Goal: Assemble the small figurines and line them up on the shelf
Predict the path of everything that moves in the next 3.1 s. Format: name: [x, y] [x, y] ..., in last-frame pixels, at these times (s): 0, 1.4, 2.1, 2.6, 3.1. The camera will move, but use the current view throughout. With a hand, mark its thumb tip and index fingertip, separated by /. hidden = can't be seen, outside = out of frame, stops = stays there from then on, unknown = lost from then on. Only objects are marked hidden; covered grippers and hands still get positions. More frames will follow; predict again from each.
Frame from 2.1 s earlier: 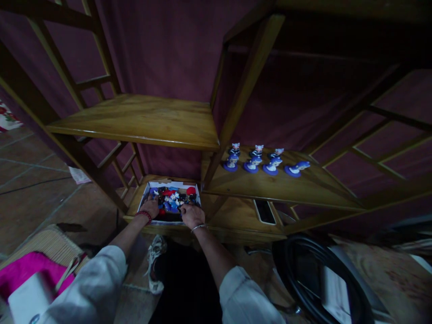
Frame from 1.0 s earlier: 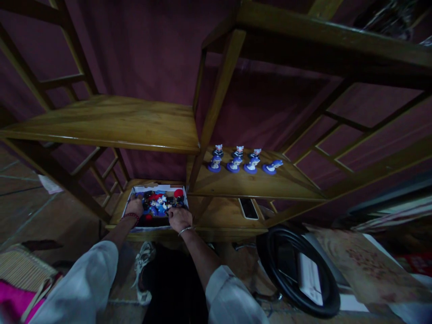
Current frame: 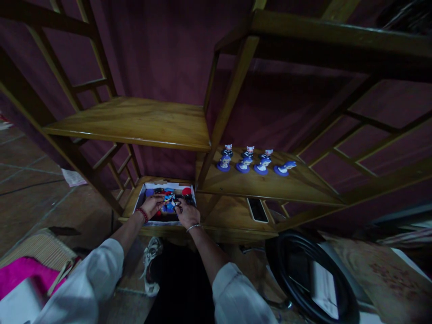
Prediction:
left hand: [164, 200]/[165, 196] [172, 210]/[173, 207] [165, 209]/[169, 206] [166, 202]/[169, 196] [171, 196]/[175, 191]

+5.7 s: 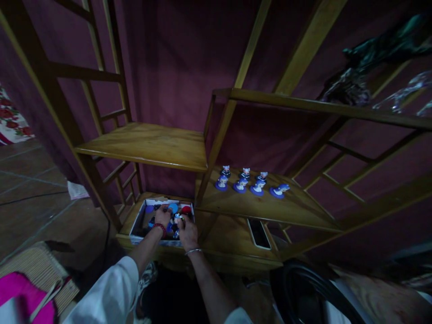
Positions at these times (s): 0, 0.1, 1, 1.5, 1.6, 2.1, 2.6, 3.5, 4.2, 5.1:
figurine body with round blue base: [173, 208] [174, 210] [183, 247] [186, 264] [186, 264] [185, 256] [180, 259] [181, 276] [185, 277] [185, 271]
black-eared mouse figurine head: [180, 221] [180, 222] [194, 236] [198, 254] [199, 255] [196, 246] [192, 248] [192, 270] [196, 266] [196, 258]
right hand: [181, 219]/[179, 217] [181, 220]/[180, 217] [196, 242]/[192, 229] [201, 260]/[197, 238] [199, 262]/[196, 239] [195, 252]/[191, 236] [188, 257]/[184, 238] [190, 283]/[179, 264] [192, 280]/[182, 256] [193, 268]/[185, 246]

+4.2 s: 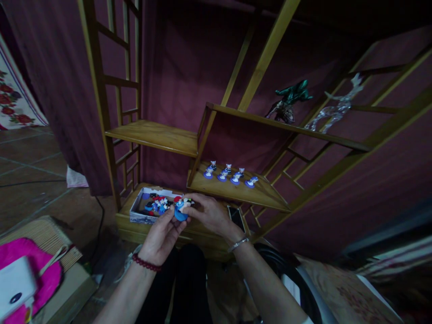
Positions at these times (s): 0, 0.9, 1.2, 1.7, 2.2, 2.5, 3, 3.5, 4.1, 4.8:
figurine body with round blue base: [180, 212] [180, 210] [182, 210] [186, 211] [189, 212] [189, 213] [190, 214] [189, 212] [193, 213] [193, 213]
black-eared mouse figurine head: [188, 203] [187, 203] [189, 201] [193, 203] [196, 204] [195, 205] [194, 207] [195, 204] [200, 207] [201, 206]
left hand: [176, 207]/[181, 205] [174, 206]/[180, 206] [177, 205]/[182, 205] [181, 207]/[187, 205] [184, 209]/[189, 207] [184, 209]/[189, 207] [185, 211]/[187, 208] [184, 212]/[186, 207] [189, 210]/[194, 208] [189, 210]/[193, 205]
right hand: [185, 209]/[180, 200] [185, 206]/[181, 198] [187, 207]/[183, 198] [191, 209]/[185, 200] [194, 210]/[187, 201] [194, 211]/[187, 201] [194, 212]/[185, 204] [193, 212]/[188, 198] [196, 214]/[191, 203] [199, 214]/[193, 199]

